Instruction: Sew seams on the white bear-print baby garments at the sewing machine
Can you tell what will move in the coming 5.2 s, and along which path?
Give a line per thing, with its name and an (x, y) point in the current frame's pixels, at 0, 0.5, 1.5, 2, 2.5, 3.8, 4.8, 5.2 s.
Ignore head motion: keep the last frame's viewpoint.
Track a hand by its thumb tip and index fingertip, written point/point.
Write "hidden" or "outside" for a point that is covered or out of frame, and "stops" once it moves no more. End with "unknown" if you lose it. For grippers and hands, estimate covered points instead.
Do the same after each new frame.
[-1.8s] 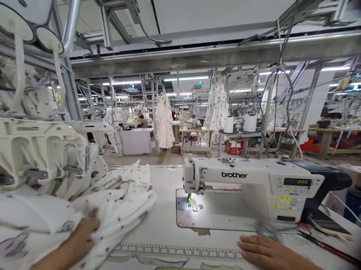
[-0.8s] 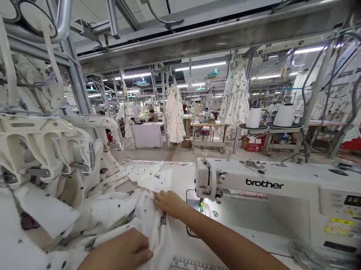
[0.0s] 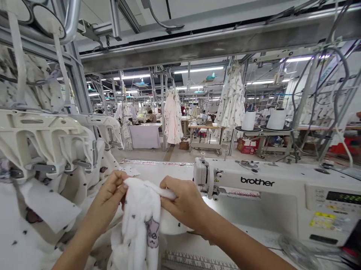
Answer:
white bear-print baby garment: (140, 221) (148, 218) (160, 210) (163, 213) (170, 206) (157, 208) (170, 204) (170, 201)
right hand: (162, 196)/(165, 195) outside (190, 247)/(187, 227) (200, 248)/(197, 235) (204, 238)/(198, 233) (202, 234)/(202, 232) (208, 224)/(208, 220) (211, 241)/(210, 235)

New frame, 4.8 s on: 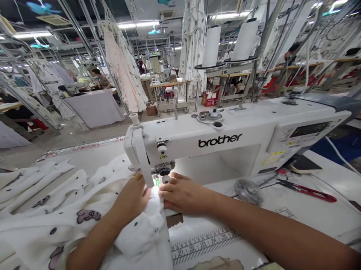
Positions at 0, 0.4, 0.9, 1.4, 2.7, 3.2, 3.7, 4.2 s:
white bear-print baby garment: (102, 210) (98, 208) (96, 207) (99, 209) (100, 204) (99, 207) (107, 200) (103, 209)
left hand: (148, 186)/(153, 187) (147, 225)/(142, 221) (139, 189)/(139, 196) (147, 216)/(158, 199) (148, 205)/(160, 191) (148, 215)/(155, 195) (118, 210)/(127, 206) (138, 231)/(149, 220)
right hand: (163, 207)/(164, 200) (164, 231)/(165, 220) (163, 220)/(160, 221) (166, 237)/(168, 234) (163, 195)/(162, 195) (164, 201)/(170, 198) (161, 244)/(166, 241) (162, 253)/(173, 239)

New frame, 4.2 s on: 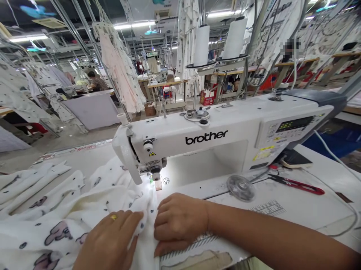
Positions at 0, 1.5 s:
white bear-print baby garment: (96, 206) (89, 212)
left hand: (131, 227)/(142, 216) (145, 213)/(157, 198)
right hand: (153, 246)/(164, 233) (155, 204)/(152, 197)

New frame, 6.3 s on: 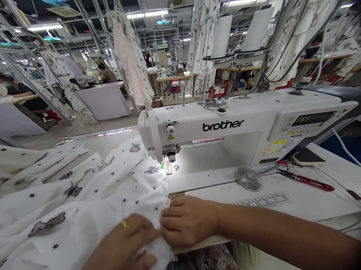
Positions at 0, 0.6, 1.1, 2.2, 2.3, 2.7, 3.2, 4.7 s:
white bear-print baby garment: (102, 202) (107, 188) (114, 182) (114, 176) (113, 176) (111, 175) (108, 181) (115, 178)
right hand: (164, 234)/(169, 229) (172, 226)/(178, 227) (173, 228)/(178, 229) (169, 190)/(169, 195) (169, 187)/(170, 191) (168, 181)/(163, 183) (168, 181)/(167, 180) (174, 188)/(168, 188)

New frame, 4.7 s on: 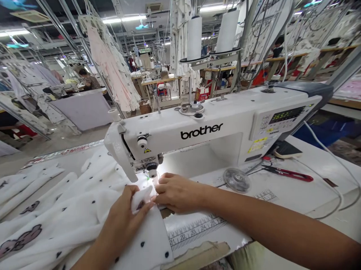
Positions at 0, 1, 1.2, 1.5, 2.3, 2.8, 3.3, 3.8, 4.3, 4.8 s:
white bear-print baby garment: (87, 206) (83, 205) (83, 206) (85, 206) (85, 201) (86, 203) (83, 203) (79, 202) (81, 202) (78, 199)
left hand: (148, 198)/(141, 193) (132, 214)/(156, 198) (130, 216)/(155, 200) (129, 218)/(155, 200) (133, 193)/(143, 191) (134, 200)/(151, 196) (134, 201)/(152, 196) (132, 194)/(150, 189) (136, 200)/(149, 195) (138, 193)/(150, 188)
right hand: (161, 203)/(154, 204) (160, 203)/(164, 203) (159, 201)/(163, 202) (157, 204)/(150, 197) (157, 196)/(152, 191) (155, 196)/(156, 193) (156, 198)/(151, 189) (155, 195)/(154, 184) (160, 206)/(157, 201) (159, 205)/(155, 198)

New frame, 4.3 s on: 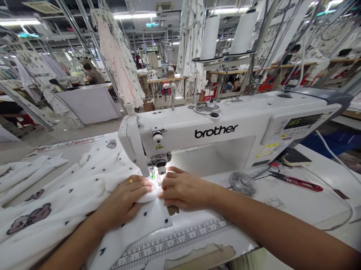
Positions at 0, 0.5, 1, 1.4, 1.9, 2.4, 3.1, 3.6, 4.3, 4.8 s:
left hand: (140, 196)/(154, 192) (142, 190)/(155, 186) (112, 201)/(137, 196) (140, 223)/(154, 216) (139, 201)/(156, 192) (142, 202)/(154, 201) (153, 207)/(159, 204) (152, 209)/(160, 205) (149, 198)/(146, 209) (144, 198)/(157, 190)
right hand: (165, 204)/(161, 199) (164, 203)/(160, 196) (167, 230)/(170, 222) (169, 234)/(173, 225) (170, 235)/(174, 227) (165, 216)/(159, 214) (166, 217)/(164, 214) (167, 216)/(173, 211) (166, 216)/(166, 212) (167, 216)/(165, 214)

